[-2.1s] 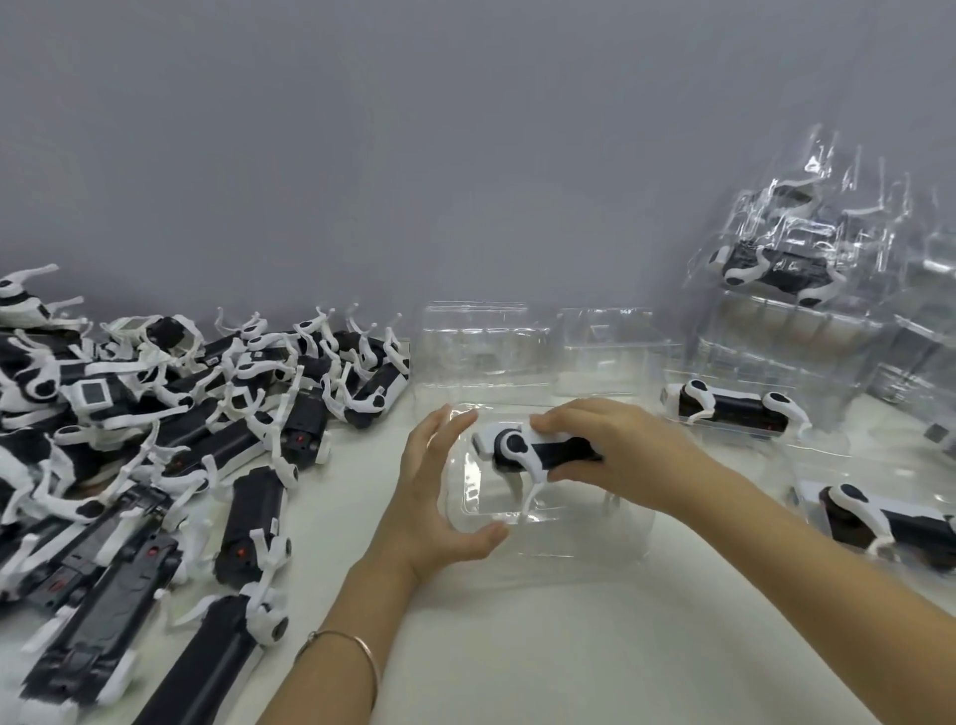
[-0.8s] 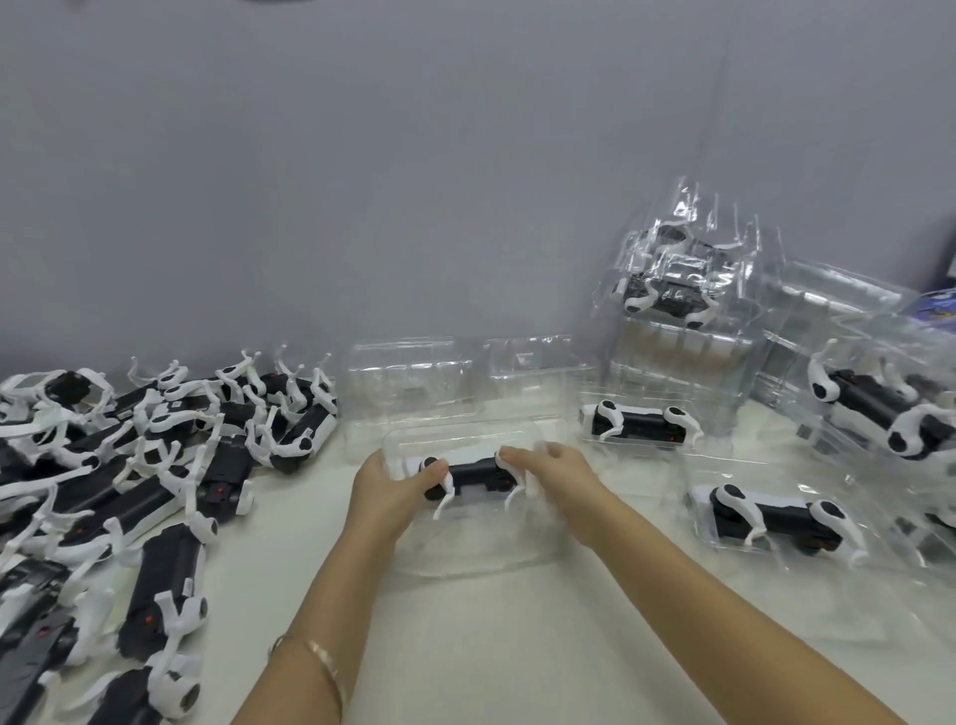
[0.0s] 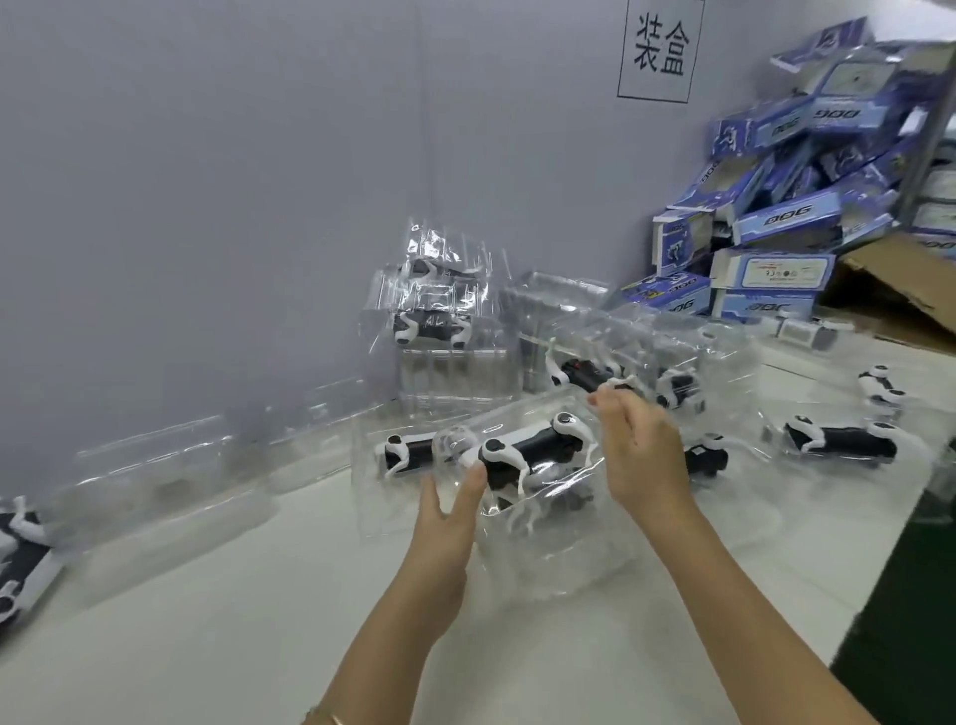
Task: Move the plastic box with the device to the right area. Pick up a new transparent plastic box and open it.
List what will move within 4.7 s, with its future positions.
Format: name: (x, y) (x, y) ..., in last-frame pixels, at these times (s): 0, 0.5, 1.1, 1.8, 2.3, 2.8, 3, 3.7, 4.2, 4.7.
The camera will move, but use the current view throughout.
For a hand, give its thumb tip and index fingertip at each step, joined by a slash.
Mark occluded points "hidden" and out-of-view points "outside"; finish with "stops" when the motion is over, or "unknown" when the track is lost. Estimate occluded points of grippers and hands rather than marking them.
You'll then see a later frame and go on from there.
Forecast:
black and white robot dog: (530, 450) (617, 414) (633, 421) (633, 421) (633, 421) hidden hidden hidden hidden hidden
clear plastic box: (535, 486) (620, 445) (632, 446) (632, 446) (632, 446) hidden hidden hidden hidden hidden
clear plastic box: (157, 490) (157, 490) (157, 490) (157, 490) (157, 490) (147, 474) (149, 478) (107, 481) (23, 502) outside
stack of clear plastic boxes: (160, 507) (160, 507) (160, 507) (160, 507) (160, 507) (144, 485) (146, 489) (90, 488) outside outside
left hand: (489, 459)/(447, 446) (564, 415)/(519, 445) (444, 465)/(450, 475) unknown
right hand: (607, 390)/(590, 416) (871, 489)/(888, 478) (814, 490)/(839, 457) unknown

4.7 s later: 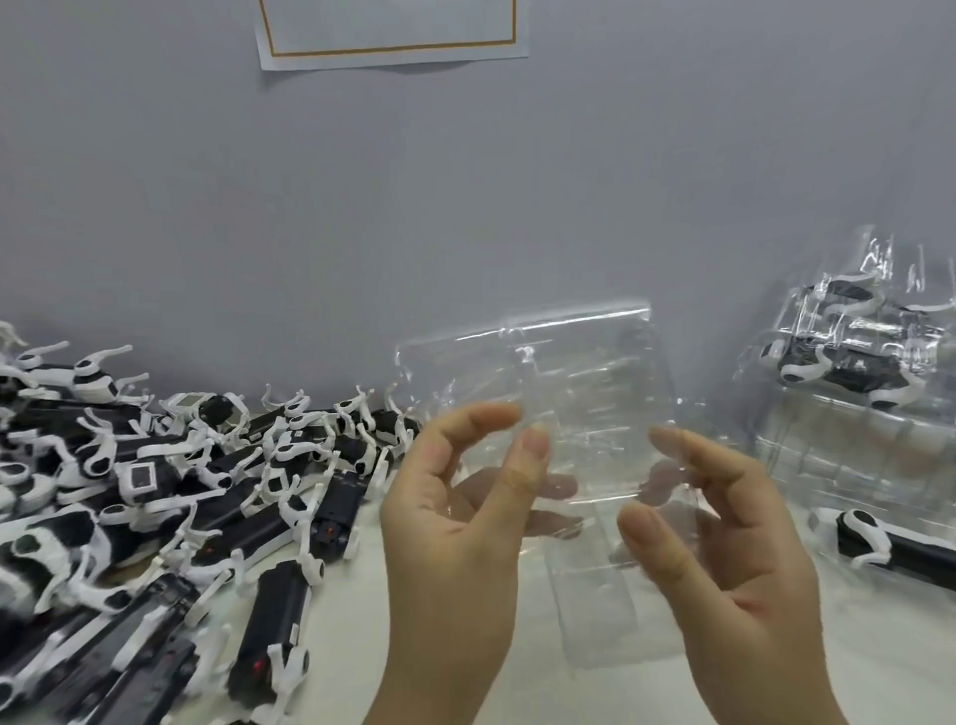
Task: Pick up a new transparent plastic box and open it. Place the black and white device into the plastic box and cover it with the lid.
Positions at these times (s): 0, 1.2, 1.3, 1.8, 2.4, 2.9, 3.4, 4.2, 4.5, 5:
clear plastic box: (553, 471) (874, 410) (879, 414) (919, 430) (860, 411) (569, 608) (569, 608) (526, 613) (603, 613) (619, 592)
stack of clear plastic boxes: (550, 478) (536, 552) (541, 562) (543, 525) (523, 426) (525, 434) stops
black and white robot dog: (413, 482) (413, 482) (413, 482) (413, 482) (413, 482) (416, 467) (436, 422) (794, 463) (784, 463) (745, 474)
left hand: (571, 438)/(536, 410) (469, 517)/(427, 527) (477, 526)/(386, 512) (587, 607)/(555, 513) (583, 461)/(546, 389) (434, 487)/(410, 441) (464, 454)/(442, 407) (510, 555)/(510, 505) (551, 532)/(526, 485) (562, 578)/(528, 497)
right hand: (624, 539)/(650, 439) outside (937, 398)/(917, 361) outside outside/(930, 360) (600, 627)/(560, 605) (544, 571)/(564, 470) (754, 432)/(765, 406) (749, 433)/(768, 407) (713, 451)/(721, 433)

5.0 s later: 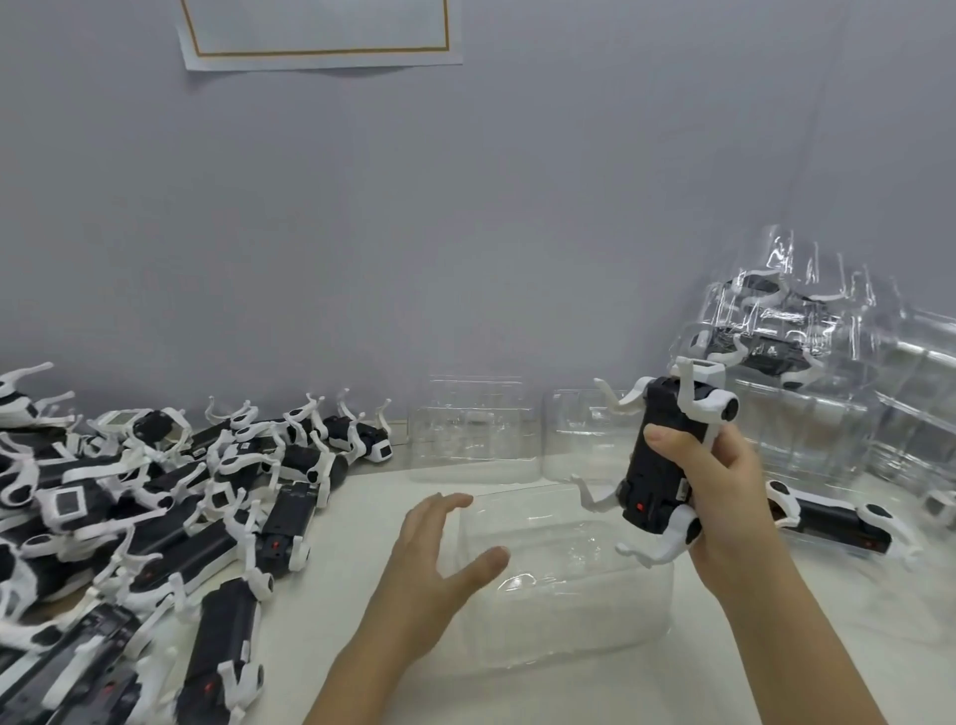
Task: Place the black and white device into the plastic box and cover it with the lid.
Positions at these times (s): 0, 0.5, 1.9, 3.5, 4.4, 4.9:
clear plastic box: (560, 573) (530, 587) (570, 642) (560, 623) (517, 559) (599, 596)
black and white robot dog: (669, 454) (670, 458) (614, 487) (558, 594) (514, 539) (540, 616)
left hand: (509, 566)/(478, 492) (518, 659)/(475, 482) (561, 601)/(525, 591) (520, 573)/(511, 567) (496, 543)/(421, 467) (520, 599)/(503, 409)
right hand: (641, 435)/(647, 418) (647, 436)/(655, 424) (603, 481)/(617, 443) (595, 576)/(608, 525) (550, 531)/(575, 446) unknown

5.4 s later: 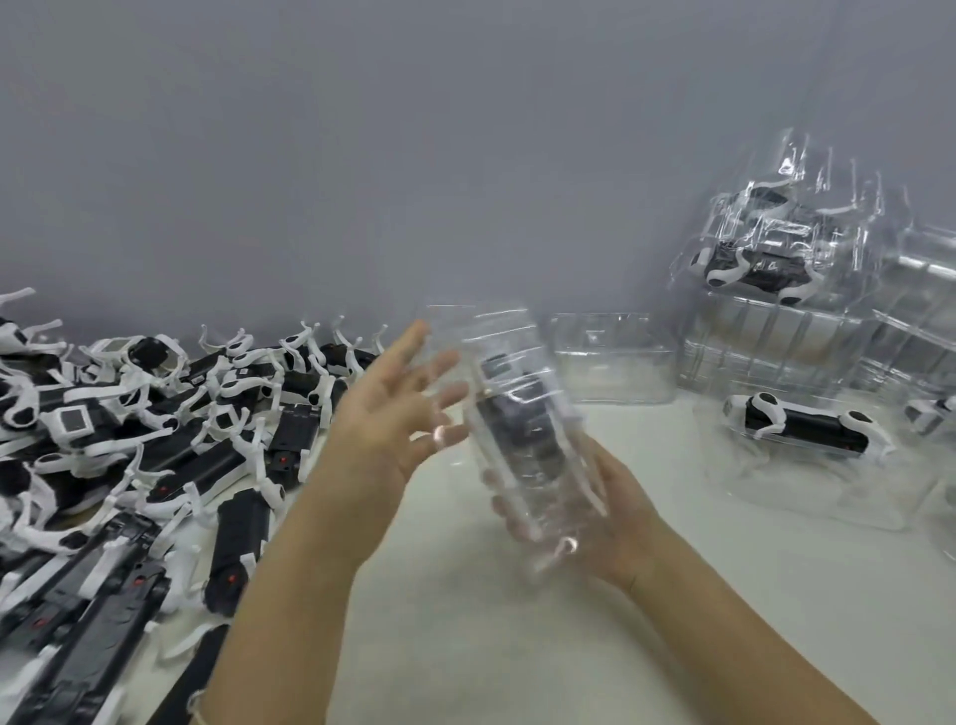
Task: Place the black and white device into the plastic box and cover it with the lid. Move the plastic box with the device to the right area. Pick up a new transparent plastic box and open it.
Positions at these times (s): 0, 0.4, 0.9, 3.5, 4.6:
clear plastic box: (523, 433) (516, 451) (714, 532) hidden hidden
black and white robot dog: (523, 431) (522, 451) (719, 535) hidden hidden
clear plastic box: (612, 357) (612, 357) (612, 357) (601, 341) (659, 384)
left hand: (467, 423)/(436, 318) (489, 425)/(423, 361) (683, 543)/(607, 466) (462, 329)/(421, 379) (533, 387)/(521, 390)
right hand: (538, 430)/(489, 454) (552, 441)/(571, 384) (798, 503)/(868, 392) (595, 361)/(591, 331) (665, 389)/(661, 345)

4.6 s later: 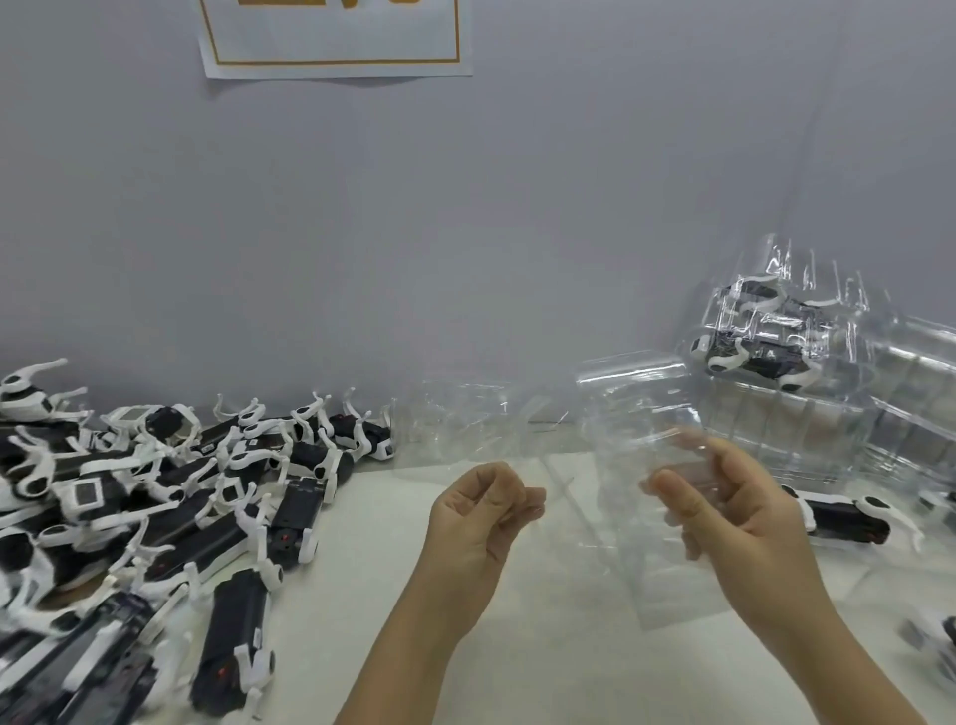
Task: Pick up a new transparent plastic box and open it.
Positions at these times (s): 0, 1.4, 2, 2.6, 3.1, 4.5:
clear plastic box: (657, 486) (532, 497) (534, 508) (542, 503) (540, 503) (552, 467)
left hand: (536, 482)/(525, 480) (510, 476)/(512, 450) (506, 481)/(512, 432) (531, 475)/(528, 432) (540, 486)/(528, 436) (512, 405)/(503, 396)
right hand: (665, 486)/(660, 440) (579, 449)/(550, 449) (580, 450)/(546, 451) (597, 444)/(560, 453) (597, 443)/(559, 449) (591, 441)/(583, 410)

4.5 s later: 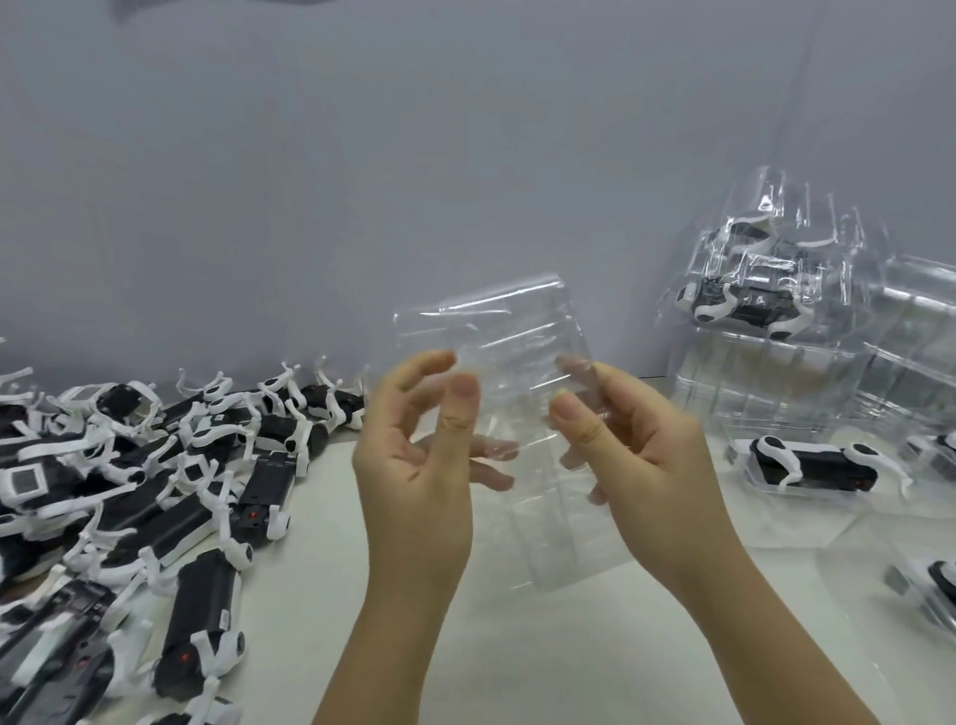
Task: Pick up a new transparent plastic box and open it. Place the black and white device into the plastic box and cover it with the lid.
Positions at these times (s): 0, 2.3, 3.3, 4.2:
clear plastic box: (515, 431) hidden (464, 609) (535, 661)
black and white robot dog: (263, 496) (263, 496) (302, 383) (679, 454)

